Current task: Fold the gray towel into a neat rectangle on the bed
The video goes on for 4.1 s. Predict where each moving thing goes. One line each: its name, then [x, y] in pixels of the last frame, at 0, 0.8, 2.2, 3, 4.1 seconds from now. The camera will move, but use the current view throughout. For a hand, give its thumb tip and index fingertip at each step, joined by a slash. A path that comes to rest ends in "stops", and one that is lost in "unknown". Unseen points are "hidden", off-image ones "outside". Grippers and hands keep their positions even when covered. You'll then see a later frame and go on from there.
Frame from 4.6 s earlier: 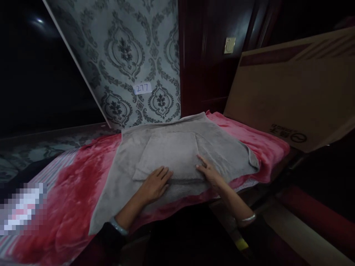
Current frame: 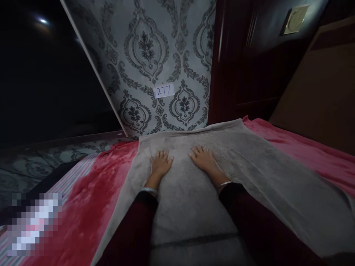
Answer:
left hand: [172, 156]/[168, 151] [178, 160]/[177, 150] [159, 198]/[156, 181] [156, 211]/[152, 194] [203, 232]/[202, 207]
right hand: [190, 152]/[191, 147] [186, 159]/[183, 150] [223, 188]/[222, 171] [239, 202]/[232, 187] [217, 220]/[207, 200]

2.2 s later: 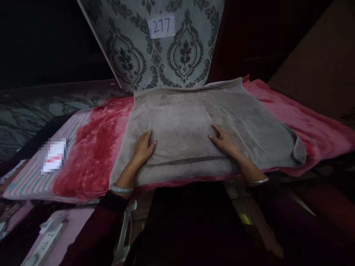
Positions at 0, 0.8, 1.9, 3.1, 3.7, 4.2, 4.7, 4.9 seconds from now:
left hand: [155, 142]/[152, 130] [153, 149]/[149, 139] [188, 159]/[189, 146] [150, 152]/[149, 143] [173, 118]/[170, 111] [162, 120]/[156, 115] [151, 131]/[149, 123] [165, 134]/[161, 124]
right hand: [208, 135]/[209, 124] [218, 142]/[215, 134] [200, 152]/[194, 142] [184, 149]/[181, 139] [184, 117]/[184, 110] [185, 120]/[185, 113] [194, 127]/[195, 118] [198, 133]/[197, 124]

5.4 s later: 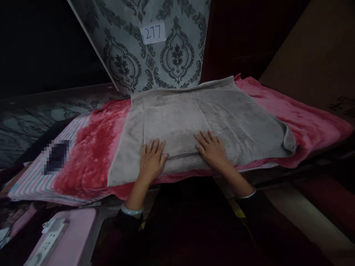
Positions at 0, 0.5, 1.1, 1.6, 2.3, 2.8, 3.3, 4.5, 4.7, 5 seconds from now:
small folded gray towel: [176, 129] [177, 130] [176, 130] [174, 127] [155, 156] [154, 155] [175, 133] stops
left hand: [166, 153]/[164, 142] [139, 156]/[138, 150] [155, 165]/[158, 162] [170, 144]/[170, 139] [124, 168]/[122, 163] [122, 162]/[119, 158] [143, 121]/[137, 117] [159, 120]/[154, 115] stops
right hand: [197, 145]/[195, 135] [217, 139]/[217, 133] [188, 143]/[190, 143] [183, 146]/[186, 147] [179, 120]/[178, 118] [165, 120]/[168, 117] [202, 114]/[201, 116] [185, 113]/[187, 108] [186, 117]/[188, 111] [186, 131]/[186, 122]

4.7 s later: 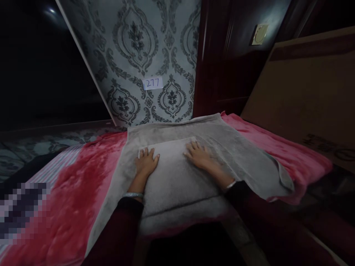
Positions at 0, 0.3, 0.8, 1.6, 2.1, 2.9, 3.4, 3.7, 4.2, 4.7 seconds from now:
left hand: [158, 156]/[153, 150] [159, 156]/[154, 150] [161, 184]/[158, 170] [157, 184]/[153, 173] [172, 196]/[171, 179] [163, 156]/[160, 150] [151, 154]/[150, 149] [146, 156]/[150, 150] [150, 154]/[150, 150] [155, 153]/[150, 148]
right hand: [185, 153]/[186, 146] [187, 169]/[186, 158] [193, 170]/[192, 160] [200, 177]/[197, 165] [190, 189]/[186, 175] [174, 151]/[173, 144] [178, 149]/[179, 144] [155, 158]/[151, 152] [184, 145]/[185, 140] [176, 159]/[176, 150]

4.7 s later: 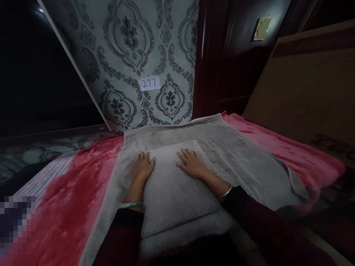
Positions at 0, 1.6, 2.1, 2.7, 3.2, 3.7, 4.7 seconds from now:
small folded gray towel: [175, 183] [177, 182] [178, 182] [182, 191] [182, 189] [183, 188] [225, 172]
left hand: [153, 158]/[148, 153] [142, 169]/[139, 172] [136, 170]/[135, 171] [149, 191]/[143, 192] [148, 187]/[144, 192] [142, 206]/[135, 181] [161, 183]/[170, 175]

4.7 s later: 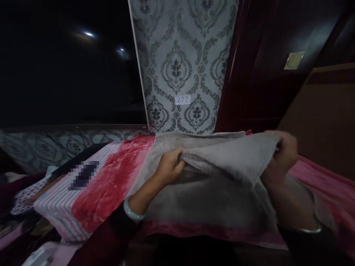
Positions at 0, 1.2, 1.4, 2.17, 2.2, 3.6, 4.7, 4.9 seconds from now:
small folded gray towel: [227, 157] [190, 172] [190, 178] stops
right hand: [268, 143]/[263, 136] [221, 166]/[220, 164] [225, 177]/[225, 170] [198, 171]/[198, 161] [200, 170]/[200, 161] [184, 178]/[181, 168] [201, 170]/[200, 161] [201, 173]/[201, 162]

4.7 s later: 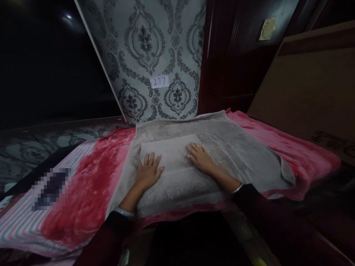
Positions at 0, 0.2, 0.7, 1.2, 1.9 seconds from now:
left hand: [161, 167]/[160, 156] [161, 168]/[159, 157] [173, 157]/[172, 147] [171, 157]/[164, 149] [151, 189]/[148, 176]
right hand: [187, 157]/[185, 148] [187, 159]/[186, 149] [178, 154]/[179, 144] [180, 157]/[180, 147] [181, 157]/[181, 148]

